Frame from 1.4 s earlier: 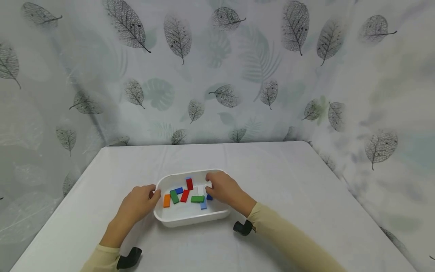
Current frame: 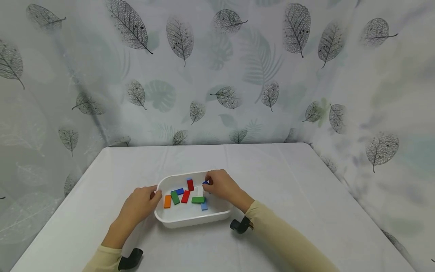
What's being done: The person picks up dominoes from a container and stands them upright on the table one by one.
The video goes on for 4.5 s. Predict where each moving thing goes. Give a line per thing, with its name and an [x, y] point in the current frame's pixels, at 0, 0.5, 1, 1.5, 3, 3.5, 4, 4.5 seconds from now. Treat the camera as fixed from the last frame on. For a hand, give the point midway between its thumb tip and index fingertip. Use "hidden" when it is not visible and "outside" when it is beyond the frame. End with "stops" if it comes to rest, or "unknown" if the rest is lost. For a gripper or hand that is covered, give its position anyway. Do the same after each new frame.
dark blue domino: [206, 183] [210, 174] [219, 171] [231, 168] [238, 181] stops
right hand: [206, 186] [209, 177] [220, 169] [232, 166] [241, 180] [240, 174] [226, 169] [209, 174]

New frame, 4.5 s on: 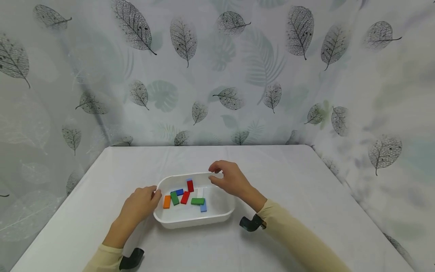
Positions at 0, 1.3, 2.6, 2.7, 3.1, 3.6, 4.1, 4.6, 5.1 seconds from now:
green domino: [198, 201] [194, 200] [198, 188] [198, 187] [201, 183] [205, 177] [213, 175] [220, 173] [229, 170]
right hand: [211, 175] [193, 203] [196, 192] [196, 190] [199, 185] [205, 179] [213, 175] [220, 172] [230, 168]

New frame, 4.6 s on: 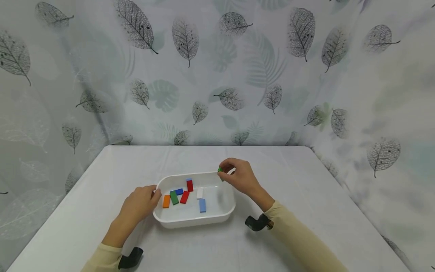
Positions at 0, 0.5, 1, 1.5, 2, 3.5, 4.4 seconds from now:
green domino: [220, 173] [230, 170] [237, 173] [244, 174] [245, 178] [246, 183] hidden
right hand: [221, 172] [231, 169] [238, 170] [244, 173] [246, 176] [249, 181] [224, 171]

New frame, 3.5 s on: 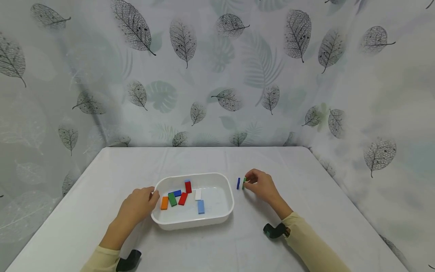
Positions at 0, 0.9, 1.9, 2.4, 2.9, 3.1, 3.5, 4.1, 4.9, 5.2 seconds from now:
light blue domino: [188, 181] [188, 181] [188, 181] hidden hidden hidden [192, 188] [193, 182] [204, 176] [214, 173]
red domino: [188, 187] [188, 187] [188, 187] [188, 186] [188, 186] [190, 187] [189, 205] stops
right hand: [247, 181] [222, 172] [190, 184] [186, 187] [186, 189] [187, 189] [187, 192] [189, 186] [205, 178] [215, 175]

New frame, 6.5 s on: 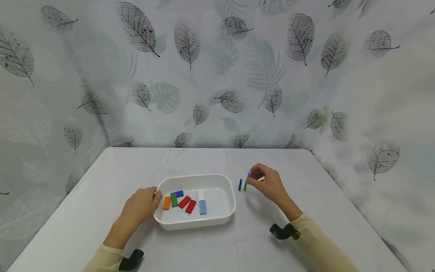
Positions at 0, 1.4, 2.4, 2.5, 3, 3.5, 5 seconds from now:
light blue domino: [249, 175] [252, 185] stops
light blue domino: [203, 207] [203, 207] [203, 207] [203, 207] [202, 208] [202, 205] [207, 184]
right hand: [251, 177] [255, 186] [210, 186] [205, 189] [202, 201] [203, 206] [209, 186]

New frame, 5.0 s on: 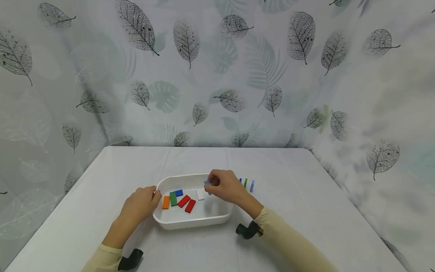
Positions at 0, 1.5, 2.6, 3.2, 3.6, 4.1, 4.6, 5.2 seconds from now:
light blue domino: [207, 184] [235, 174] [252, 174] [258, 179] [259, 185] [259, 186] [258, 187] hidden
right hand: [209, 186] [236, 175] [253, 176] [260, 180] [262, 184] [261, 187] [262, 182] [242, 166]

